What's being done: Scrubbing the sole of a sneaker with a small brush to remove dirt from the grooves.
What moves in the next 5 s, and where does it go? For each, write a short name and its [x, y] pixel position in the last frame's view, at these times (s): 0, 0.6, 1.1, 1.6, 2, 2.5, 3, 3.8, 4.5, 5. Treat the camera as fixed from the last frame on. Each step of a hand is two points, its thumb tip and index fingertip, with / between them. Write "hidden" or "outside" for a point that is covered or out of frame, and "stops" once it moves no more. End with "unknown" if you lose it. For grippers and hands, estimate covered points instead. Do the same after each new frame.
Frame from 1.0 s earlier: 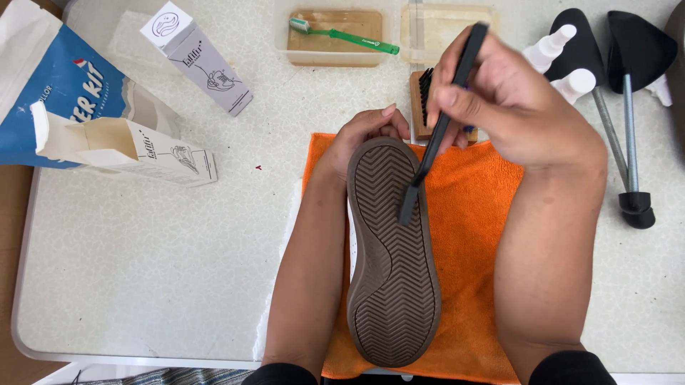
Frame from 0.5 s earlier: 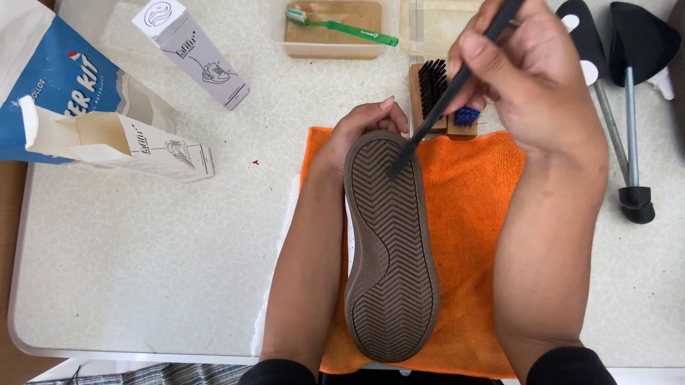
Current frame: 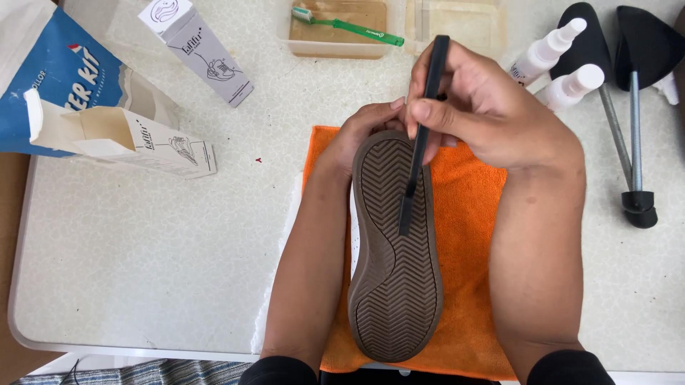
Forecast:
black long-handled brush: [423, 134] [443, 89] [440, 108] [480, 93] [424, 118] [440, 103] [448, 96] [432, 103] [512, 149] [605, 203]
left hand: [401, 100]/[410, 135] [399, 103]/[408, 133] [398, 101]/[404, 133] [394, 103]/[407, 131] [388, 101]/[403, 127] [384, 100]/[404, 123] [389, 99]/[408, 123] [393, 100]/[412, 120] [392, 102]/[417, 115] [393, 101]/[415, 120]
right hand: [411, 111]/[416, 97] [442, 46]/[459, 36] [427, 84]/[452, 64] [469, 64]/[498, 60] [413, 100]/[437, 90] [428, 76]/[450, 73] [437, 65]/[462, 58] [428, 73]/[448, 56] unknown

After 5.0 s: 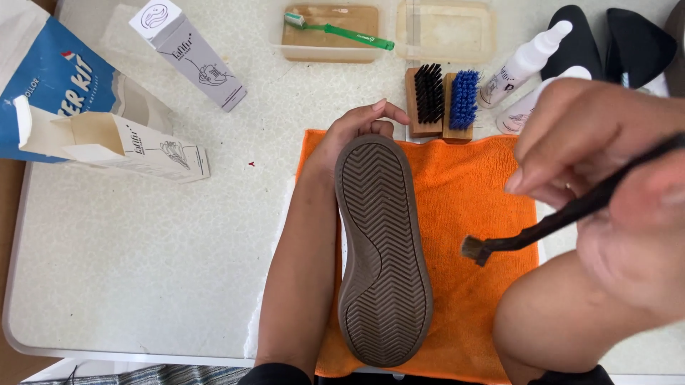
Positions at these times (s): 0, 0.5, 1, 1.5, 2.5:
black long-handled brush: [583, 205] [464, 114] [459, 95] [484, 143] [380, 15]
right hand: [598, 208]/[517, 187] [471, 32]/[463, 63] [471, 17]/[468, 49] [474, 135]/[493, 89] [393, 18]/[399, 27]

